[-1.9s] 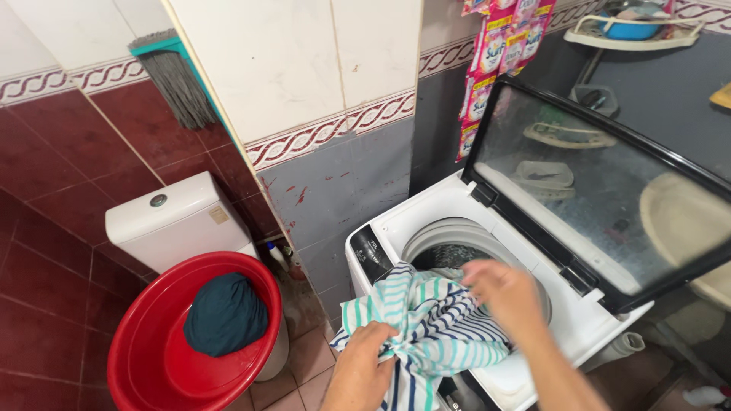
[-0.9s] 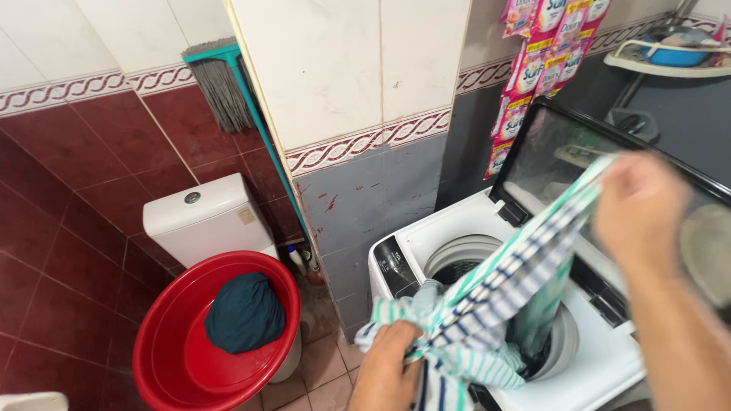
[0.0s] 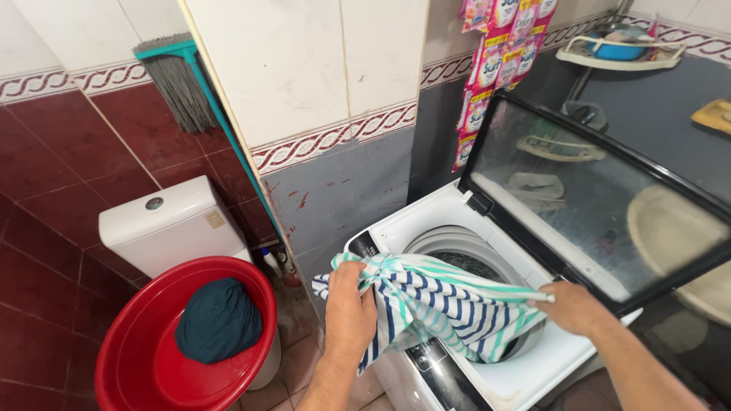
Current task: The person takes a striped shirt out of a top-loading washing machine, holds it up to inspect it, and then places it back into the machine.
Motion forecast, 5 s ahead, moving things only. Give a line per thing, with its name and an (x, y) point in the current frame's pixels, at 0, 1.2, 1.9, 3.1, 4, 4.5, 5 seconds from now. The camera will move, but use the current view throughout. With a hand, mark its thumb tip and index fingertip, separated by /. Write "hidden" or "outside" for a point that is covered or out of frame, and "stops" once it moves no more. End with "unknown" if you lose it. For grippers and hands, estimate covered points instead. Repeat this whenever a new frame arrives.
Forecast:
white, teal and navy striped shirt: (432, 306) (457, 297) (424, 326) (584, 353) (520, 341) (490, 348) (442, 329)
left hand: (367, 285)/(364, 270) (371, 307)/(369, 286) (480, 353)/(470, 329) (420, 262)/(420, 254) (457, 201)/(459, 199) (527, 317)/(530, 309) (433, 327)/(425, 255)
right hand: (540, 302)/(542, 297) (587, 254)/(584, 239) (469, 373)/(467, 310) (698, 354)/(695, 341) (608, 362)/(600, 341) (523, 325)/(524, 286) (431, 292)/(437, 277)

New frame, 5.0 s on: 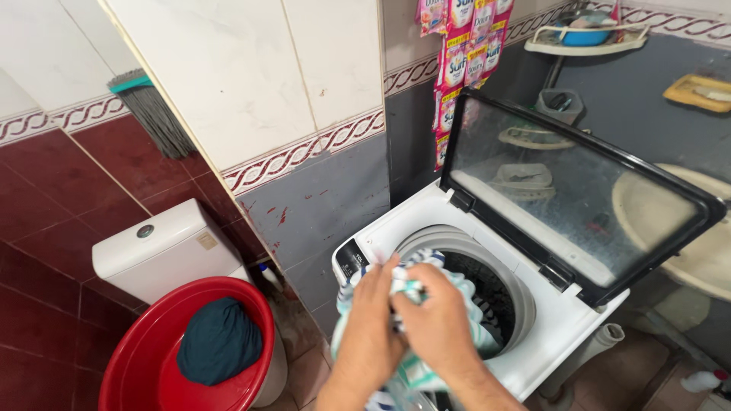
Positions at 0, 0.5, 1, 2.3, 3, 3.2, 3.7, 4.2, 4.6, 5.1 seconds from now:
white, teal and navy striped shirt: (411, 331) (394, 318) (410, 304) (472, 265) (394, 325) (404, 316) (401, 334) (404, 322) (422, 279) (397, 322)
left hand: (404, 330)/(389, 261) (351, 327)/(349, 294) (335, 311)/(329, 280) (338, 296)/(325, 269) (379, 327)/(357, 262) (375, 342)/(384, 310) (357, 374)/(380, 340) (332, 349)/(334, 317) (330, 310)/(327, 282) (329, 335)/(327, 317)
right hand: (399, 295)/(405, 280) (472, 292)/(462, 268) (533, 205)/(530, 203) (634, 155)/(630, 140) (450, 265)/(438, 248) (371, 329)/(361, 318) (453, 279)/(442, 264) (484, 267)/(483, 262) (537, 217)/(546, 199) (489, 326)/(486, 322)

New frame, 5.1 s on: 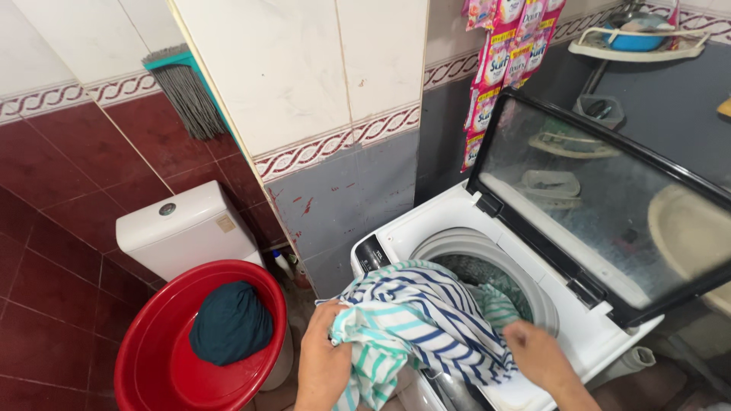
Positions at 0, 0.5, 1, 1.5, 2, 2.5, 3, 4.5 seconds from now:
white, teal and navy striped shirt: (417, 325) (409, 328) (442, 314) (431, 321) (439, 320) (456, 310) (449, 329) (420, 310)
left hand: (350, 332)/(349, 314) (349, 352)/(351, 324) (354, 338)/(354, 317) (347, 340)/(349, 312) (348, 337)/(349, 308) (366, 325)/(369, 288) (387, 344)/(402, 305) (337, 294)/(320, 274)
right hand: (510, 338)/(507, 334) (459, 334)/(461, 314) (564, 226)/(563, 218) (542, 302)/(538, 279) (583, 262)/(581, 263) (591, 218)/(589, 204) (398, 337)/(388, 316) (607, 279)/(607, 261)

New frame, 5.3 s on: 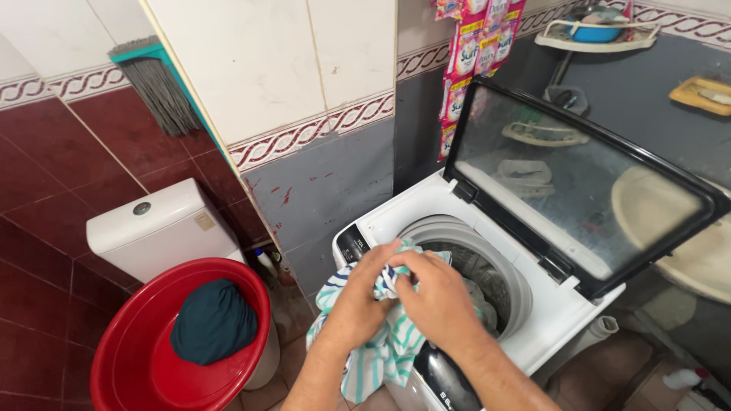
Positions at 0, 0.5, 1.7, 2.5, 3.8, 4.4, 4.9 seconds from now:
white, teal and navy striped shirt: (377, 325) (380, 279) (362, 289) (418, 291) (377, 304) (378, 307) (484, 189)
left hand: (397, 303)/(397, 245) (343, 243)/(334, 218) (298, 259)/(289, 238) (327, 258)/(314, 240) (362, 289)/(361, 237) (374, 279)/(373, 259) (467, 217)/(446, 140)
right hand: (400, 279)/(396, 262) (480, 266)/(480, 239) (505, 307)/(502, 295) (555, 273)/(550, 272) (378, 261)/(376, 254) (412, 316)/(417, 244) (528, 143)/(541, 127)

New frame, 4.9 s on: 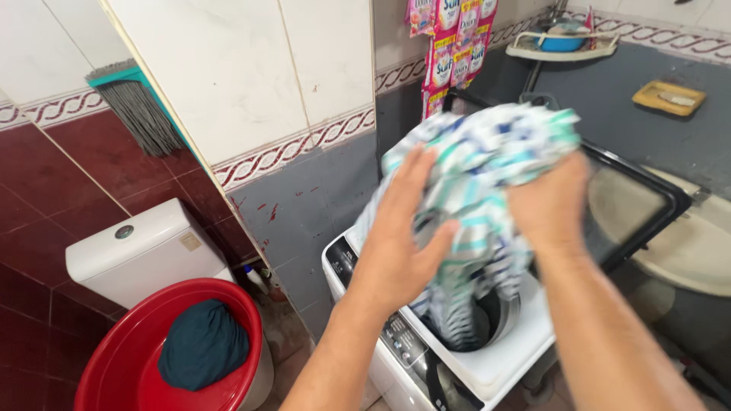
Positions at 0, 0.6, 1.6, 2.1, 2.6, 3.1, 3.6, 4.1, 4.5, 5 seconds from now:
white, teal and navy striped shirt: (468, 200) (424, 291) (334, 293) (353, 286) (336, 290) (358, 294) (371, 286) (369, 297) (382, 299) (371, 299)
left hand: (451, 228)/(428, 154) (443, 323)/(423, 280) (282, 288)/(268, 269) (281, 297)/(268, 280) (281, 293)/(267, 277) (294, 290)/(279, 270) (323, 280)/(306, 260) (323, 292)/(306, 270) (374, 304)/(351, 260) (342, 292)/(326, 260)
right hand: (509, 154)/(521, 138) (404, 303)/(422, 270) (456, 300)/(457, 284) (507, 236)/(502, 225) (497, 293)/(489, 282) (505, 281)/(501, 270) (467, 224)/(454, 214) (405, 236)/(393, 226) (348, 268)/(344, 263) (454, 258)/(451, 249)

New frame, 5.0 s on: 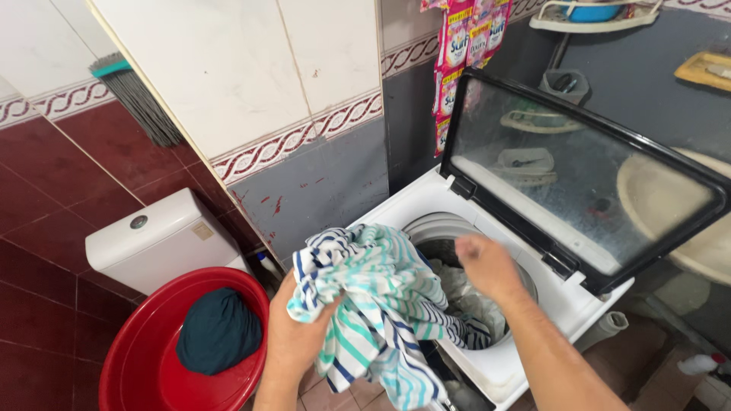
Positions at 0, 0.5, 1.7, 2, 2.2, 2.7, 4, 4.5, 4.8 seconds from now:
white, teal and navy striped shirt: (371, 303) (373, 298) (413, 290) (419, 306) (423, 315) (465, 305) (641, 337) (596, 308) (585, 302)
left hand: (341, 296)/(323, 261) (331, 290)/(318, 266) (326, 279)/(317, 261) (349, 288)/(336, 269) (384, 293)/(368, 275) (523, 357)/(489, 267) (405, 194)/(405, 188) (441, 140)/(444, 119) (521, 91)/(517, 76)
right hand: (462, 253)/(459, 243) (494, 266)/(490, 263) (584, 199)/(578, 200) (594, 222)/(585, 203) (514, 260)/(496, 237) (503, 318)/(508, 285) outside (682, 319)/(705, 291) (711, 293)/(716, 271)

